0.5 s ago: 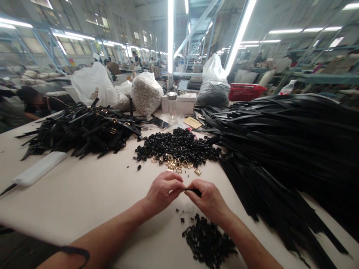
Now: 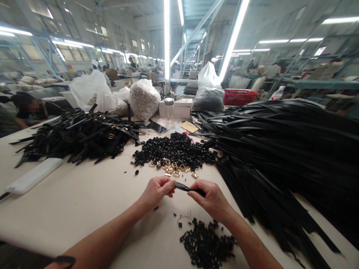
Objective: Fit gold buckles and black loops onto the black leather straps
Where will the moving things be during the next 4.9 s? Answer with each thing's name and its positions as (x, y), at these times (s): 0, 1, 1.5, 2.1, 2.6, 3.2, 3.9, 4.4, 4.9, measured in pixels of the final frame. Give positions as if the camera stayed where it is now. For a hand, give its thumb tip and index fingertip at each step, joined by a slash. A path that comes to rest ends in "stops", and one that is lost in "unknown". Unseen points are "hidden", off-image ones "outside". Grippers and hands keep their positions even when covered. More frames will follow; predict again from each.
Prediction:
black leather strap: (196, 191) (197, 191) (198, 189) (200, 188) (194, 193) (190, 193) (207, 176) (207, 174) (205, 176)
small black loop: hidden hidden hidden (175, 175) (184, 187) (193, 178) (201, 170) (202, 167) (198, 171)
handful of black loops: hidden hidden hidden hidden hidden hidden (178, 151) (186, 159) (165, 175)
left hand: (176, 182)/(175, 192) (166, 174)/(166, 179) (157, 168)/(158, 170) (175, 174)/(172, 172) (185, 186)/(183, 183) (183, 190)/(181, 188) (179, 165)/(181, 160) (192, 167)/(192, 160) (160, 171)/(163, 169)
right hand: (190, 191)/(191, 195) (190, 188)/(191, 192) (192, 188)/(193, 191) (191, 184)/(191, 186) (186, 188)/(187, 193) (183, 193)/(180, 191) (205, 176)/(202, 175) (205, 174)/(203, 174) (202, 177)/(200, 177)

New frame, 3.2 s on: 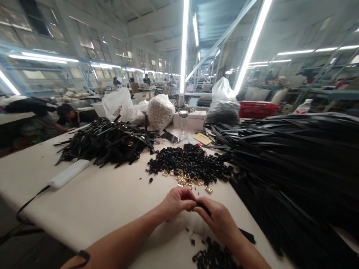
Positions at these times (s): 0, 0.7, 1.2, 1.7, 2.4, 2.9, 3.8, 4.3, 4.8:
black leather strap: (204, 208) (223, 192) (223, 190) (220, 192) (219, 193) (216, 196) (214, 204) (216, 198) (214, 203)
small black loop: (207, 192) (215, 184) (216, 182) (212, 185) (212, 186) (207, 189) hidden hidden hidden
handful of black loops: hidden (193, 163) (199, 172) (179, 186) (183, 187) (187, 185) stops
left hand: (197, 204)/(194, 202) (193, 177)/(195, 173) (206, 180)/(206, 173) (174, 181)/(176, 179) (173, 179)/(178, 172) (157, 197)/(158, 197) (195, 193)/(191, 196) (181, 194)/(180, 191) (184, 211)/(186, 208)
right hand: (197, 207)/(193, 205) (220, 192)/(217, 191) (221, 190)/(218, 190) (217, 192)/(214, 192) (216, 193)/(214, 192) (212, 196)/(211, 195) (206, 200)/(204, 204) (212, 196)/(212, 201) (207, 199)/(206, 204)

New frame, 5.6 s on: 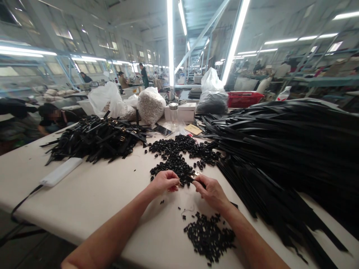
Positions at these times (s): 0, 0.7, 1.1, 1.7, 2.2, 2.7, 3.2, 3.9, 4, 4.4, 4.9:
black leather strap: (201, 184) (196, 185) (190, 195) (188, 184) (187, 183) (194, 186) (191, 190) (190, 190) (189, 189) (187, 185) (189, 193)
gold buckle: (179, 185) (180, 178) (181, 193) (188, 179) (189, 179) (189, 181) (188, 184) (186, 188) (186, 188) (187, 184) (188, 188)
left hand: (180, 181)/(178, 182) (180, 172)/(180, 174) (185, 187)/(183, 188) (187, 182)/(181, 181) (188, 189)/(188, 180) (182, 182)/(180, 179) (187, 189)/(182, 188) (187, 188)/(184, 189) (187, 187)/(184, 189) (187, 185)/(181, 184) (189, 191)/(190, 184)
right hand: (194, 181)/(194, 185) (189, 183)/(191, 190) (187, 190)/(192, 199) (186, 183)/(187, 191) (188, 182)/(191, 191) (191, 189)/(194, 196) (188, 192)/(189, 199) (188, 191)/(189, 198) (188, 190)/(189, 197) (188, 187)/(191, 194) (189, 191)/(191, 198)

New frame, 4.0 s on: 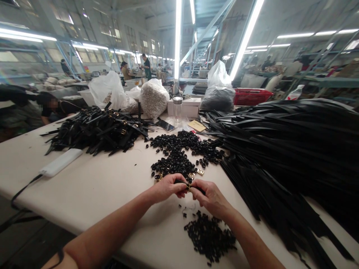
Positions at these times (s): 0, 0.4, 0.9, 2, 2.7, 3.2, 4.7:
black leather strap: (192, 188) (190, 183) (192, 192) (195, 168) (185, 163) (187, 161) (193, 162)
gold buckle: (188, 186) (189, 182) (191, 187) (191, 180) (188, 182) (196, 179) (194, 177)
left hand: (190, 185)/(187, 187) (190, 183)/(184, 181) (193, 190)/(193, 183) (193, 182)/(190, 184) (190, 182)/(188, 180) (175, 161)/(173, 162) (188, 171)/(184, 173)
right hand: (191, 189)/(192, 196) (191, 185)/(194, 193) (191, 189)/(194, 197) (190, 181)/(185, 176) (186, 185)/(183, 187) (193, 179)/(193, 187) (198, 176)/(199, 186)

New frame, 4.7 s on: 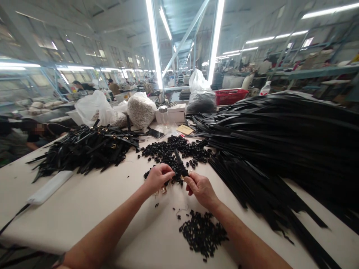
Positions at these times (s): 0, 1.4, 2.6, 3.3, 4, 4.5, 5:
black leather strap: (180, 164) (182, 182) (172, 171) (174, 170) (78, 120) hidden hidden
small black loop: (173, 175) (182, 182) (179, 177) hidden hidden hidden hidden
left hand: (176, 174)/(174, 176) (182, 186)/(181, 181) (178, 175)/(180, 175) (183, 178)/(183, 182) (81, 124)/(82, 128) (139, 156)/(140, 153) (162, 169)/(163, 165)
right hand: (186, 177)/(188, 186) (181, 186)/(182, 191) (182, 181)/(182, 188) (182, 182)/(182, 189) unknown

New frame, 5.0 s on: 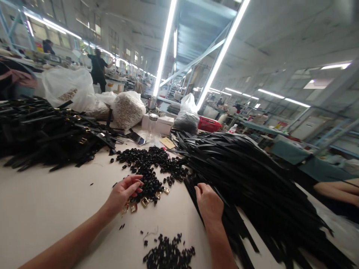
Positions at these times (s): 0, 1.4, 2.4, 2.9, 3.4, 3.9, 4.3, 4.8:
black leather strap: hidden (178, 201) (163, 201) (162, 196) (167, 195) (160, 205) (162, 207) (164, 209)
black leather strap: hidden hidden (170, 223) (179, 203) stops
left hand: (142, 183)/(142, 178) (149, 195)/(150, 191) (146, 191)/(144, 188) (144, 190)/(143, 185) (157, 212)/(153, 212) (149, 192)/(147, 191) (150, 195)/(152, 188) (152, 203)/(154, 204)
right hand: (197, 187)/(198, 187) (173, 195)/(167, 193) (171, 210)/(174, 197) (177, 199)/(171, 200) (167, 193)/(162, 195) (158, 208)/(158, 198) (156, 206)/(155, 204) (158, 205)/(157, 208)

